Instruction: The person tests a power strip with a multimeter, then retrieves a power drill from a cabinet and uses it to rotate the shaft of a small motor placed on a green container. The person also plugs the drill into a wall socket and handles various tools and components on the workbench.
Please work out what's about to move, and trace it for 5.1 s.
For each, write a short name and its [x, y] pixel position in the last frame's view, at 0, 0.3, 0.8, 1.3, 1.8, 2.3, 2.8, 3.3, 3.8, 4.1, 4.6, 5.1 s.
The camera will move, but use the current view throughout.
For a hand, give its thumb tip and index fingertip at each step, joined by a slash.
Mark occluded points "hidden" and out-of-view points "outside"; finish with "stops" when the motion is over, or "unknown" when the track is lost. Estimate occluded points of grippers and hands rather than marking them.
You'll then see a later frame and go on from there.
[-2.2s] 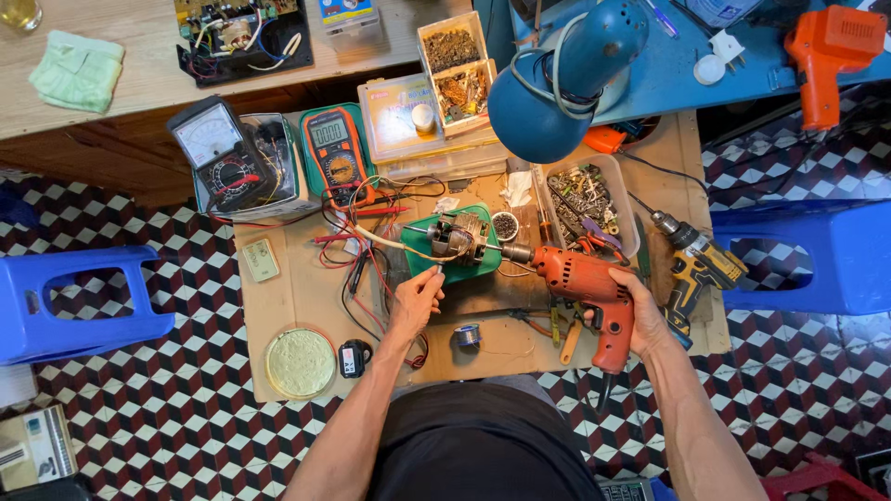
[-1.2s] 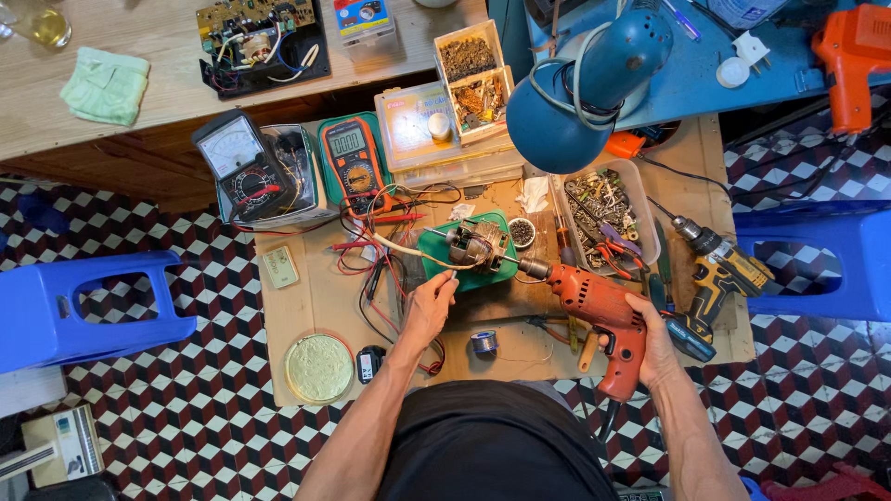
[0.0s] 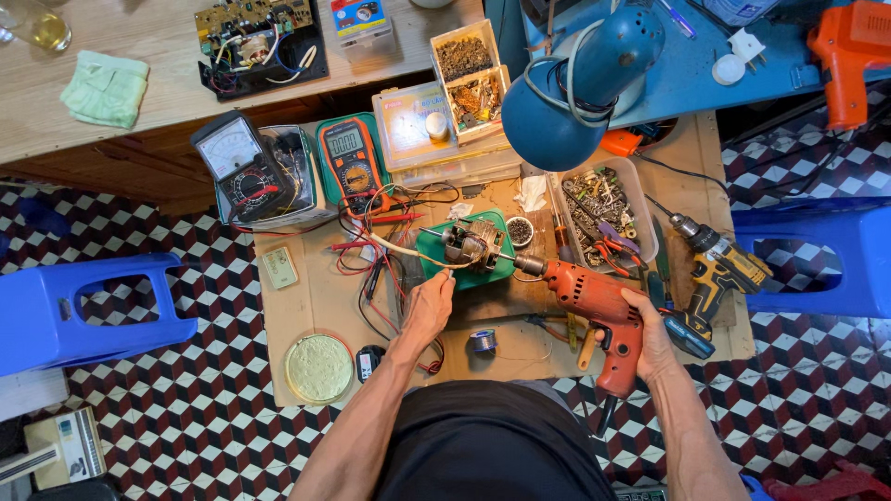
orange corded power drill: [599, 302] [599, 301] [603, 299] [602, 298] [606, 294] [603, 287] stops
left hand: [450, 279]/[449, 276] [451, 278]/[451, 278] [453, 275]/[454, 281] [456, 273]/[450, 278] [477, 270]/[476, 204] [472, 272]/[480, 221] [471, 269]/[482, 217] [473, 270]/[482, 217] [473, 272]/[482, 218] [473, 270]/[481, 217] [472, 275]/[485, 219] [479, 275]/[489, 219]
right hand: [627, 291]/[604, 291] [628, 290]/[606, 290] [630, 287]/[607, 288] [630, 286]/[607, 283] [632, 280]/[610, 280] [629, 277]/[607, 275] stops

